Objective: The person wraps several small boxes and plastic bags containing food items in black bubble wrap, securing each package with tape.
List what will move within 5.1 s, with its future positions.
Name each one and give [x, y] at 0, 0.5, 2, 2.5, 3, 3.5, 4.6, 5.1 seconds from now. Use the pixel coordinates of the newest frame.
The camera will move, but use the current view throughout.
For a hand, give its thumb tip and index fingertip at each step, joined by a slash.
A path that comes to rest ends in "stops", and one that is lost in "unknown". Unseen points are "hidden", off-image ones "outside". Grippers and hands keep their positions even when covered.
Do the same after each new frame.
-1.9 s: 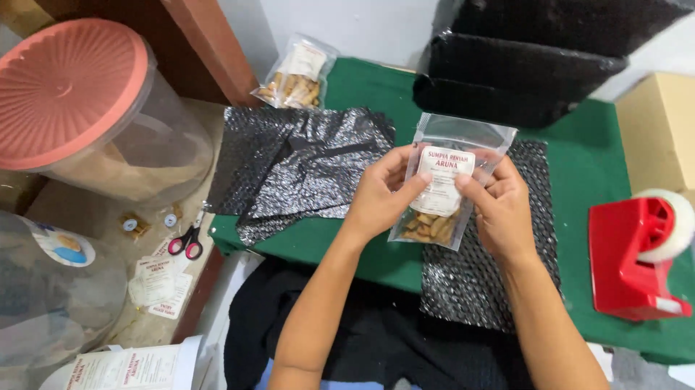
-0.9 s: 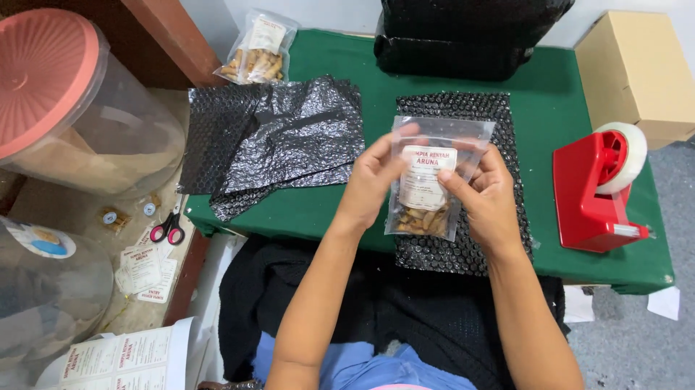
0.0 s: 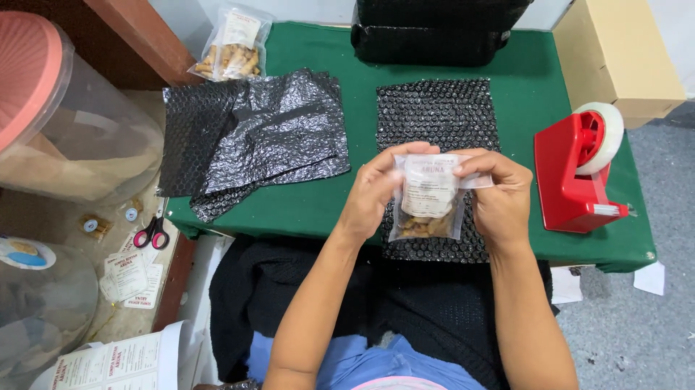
clear labeled snack bag: [430, 197] [433, 164] [440, 153] [440, 148] [441, 156] [441, 156] hidden hidden
black bubble wrap sheet: [441, 152] [441, 152] [441, 152] [441, 152] [441, 152] [447, 171] [435, 137] [433, 141]
left hand: [405, 171]/[426, 141] [419, 143]/[421, 125] [429, 228]/[429, 209] [411, 172]/[425, 149] [410, 174]/[429, 156] [411, 165]/[428, 156] [409, 150]/[398, 106] [403, 141]/[397, 105]
right hand: [457, 166]/[457, 178] [496, 169]/[502, 107] [410, 152]/[415, 156] [420, 176]/[417, 162] [434, 259]/[448, 235] [481, 196]/[473, 184] [433, 131]/[438, 131] [440, 128]/[441, 129]

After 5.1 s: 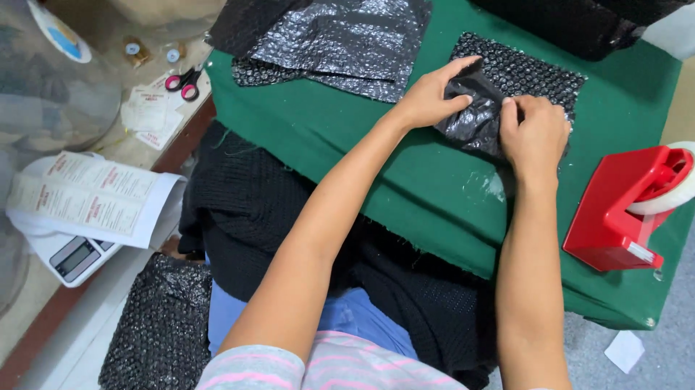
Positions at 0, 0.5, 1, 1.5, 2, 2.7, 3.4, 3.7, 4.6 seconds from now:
black bubble wrap sheet: [502, 100] [500, 102] [506, 103] [507, 105] [497, 119] [493, 103] [497, 112] [499, 115] [491, 122]
left hand: [466, 97]/[480, 56] [471, 87]/[471, 54] [475, 76]/[478, 71] [476, 85]/[476, 68] [458, 98]/[463, 74] [485, 146]/[495, 120] [488, 148]/[494, 123] [491, 149]/[491, 124] [461, 150]/[465, 141]
right hand: [511, 101]/[511, 105] [509, 100]/[511, 106] [512, 100]/[510, 113] [506, 99]/[508, 105] [503, 126]/[499, 122] [505, 125]/[496, 121] [530, 92]/[530, 91] [533, 112]/[539, 101] [540, 140]/[532, 121]

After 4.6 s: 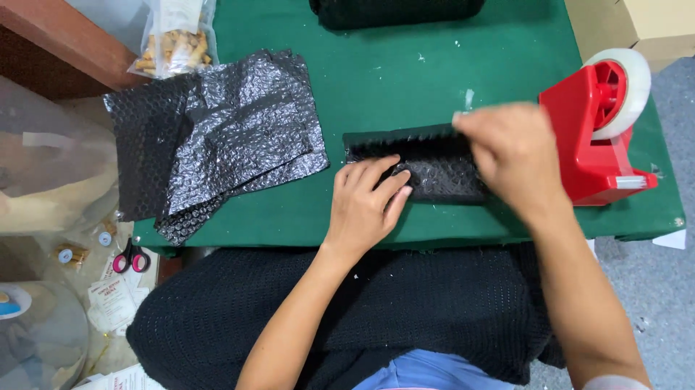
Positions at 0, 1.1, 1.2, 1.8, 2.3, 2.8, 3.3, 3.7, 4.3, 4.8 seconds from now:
clear labeled snack bag: hidden [413, 166] [414, 166] [419, 135] [416, 134] [409, 145] [415, 146] [417, 146] [417, 150] hidden
black bubble wrap sheet: [418, 166] [413, 181] [408, 175] [408, 175] [408, 175] [408, 175] [408, 175] [408, 175] [415, 188] [416, 129]
left hand: [409, 187]/[408, 174] [357, 167]/[366, 163] [368, 176]/[369, 160] [381, 143]/[389, 127] [374, 143]/[381, 129] [368, 156]/[375, 140] [402, 159]/[408, 136] [397, 163]/[411, 143] [393, 154]/[409, 139] [383, 141]/[367, 119]
right hand: [473, 133]/[455, 123] [426, 207]/[418, 147] [427, 204]/[418, 150] [431, 165]/[425, 117] [424, 167]/[418, 119] [419, 174]/[410, 130] [417, 176]/[411, 128] [477, 212]/[464, 198] [512, 192]/[493, 181] [470, 95]/[495, 61]

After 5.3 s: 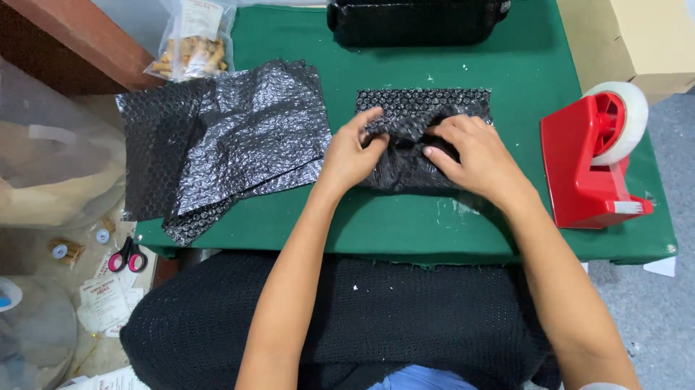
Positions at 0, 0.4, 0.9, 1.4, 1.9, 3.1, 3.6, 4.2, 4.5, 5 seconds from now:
left hand: [386, 135]/[383, 108] [359, 116]/[334, 79] [411, 157]/[415, 135] [403, 173]/[409, 132] [405, 178]/[411, 132] [375, 135]/[378, 141] [386, 126]/[393, 121] [367, 118]/[371, 119] [389, 133]/[393, 123] [424, 159]/[425, 129]
right hand: [428, 151]/[430, 133] [427, 154]/[427, 134] [437, 153]/[434, 132] [430, 175]/[432, 136] [435, 185]/[436, 138] [435, 179]/[431, 132] [432, 181]/[429, 132] [433, 182]/[434, 131] [433, 180]/[432, 131] [431, 173]/[426, 137]

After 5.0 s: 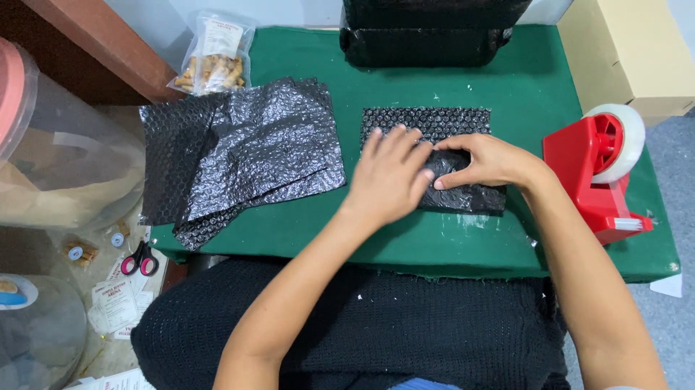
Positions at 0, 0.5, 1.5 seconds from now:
left hand: [429, 173]/[430, 145] [429, 181]/[429, 151] [428, 196]/[422, 166]
right hand: [435, 187]/[431, 152] [457, 170]/[457, 153] [462, 145]/[439, 135]

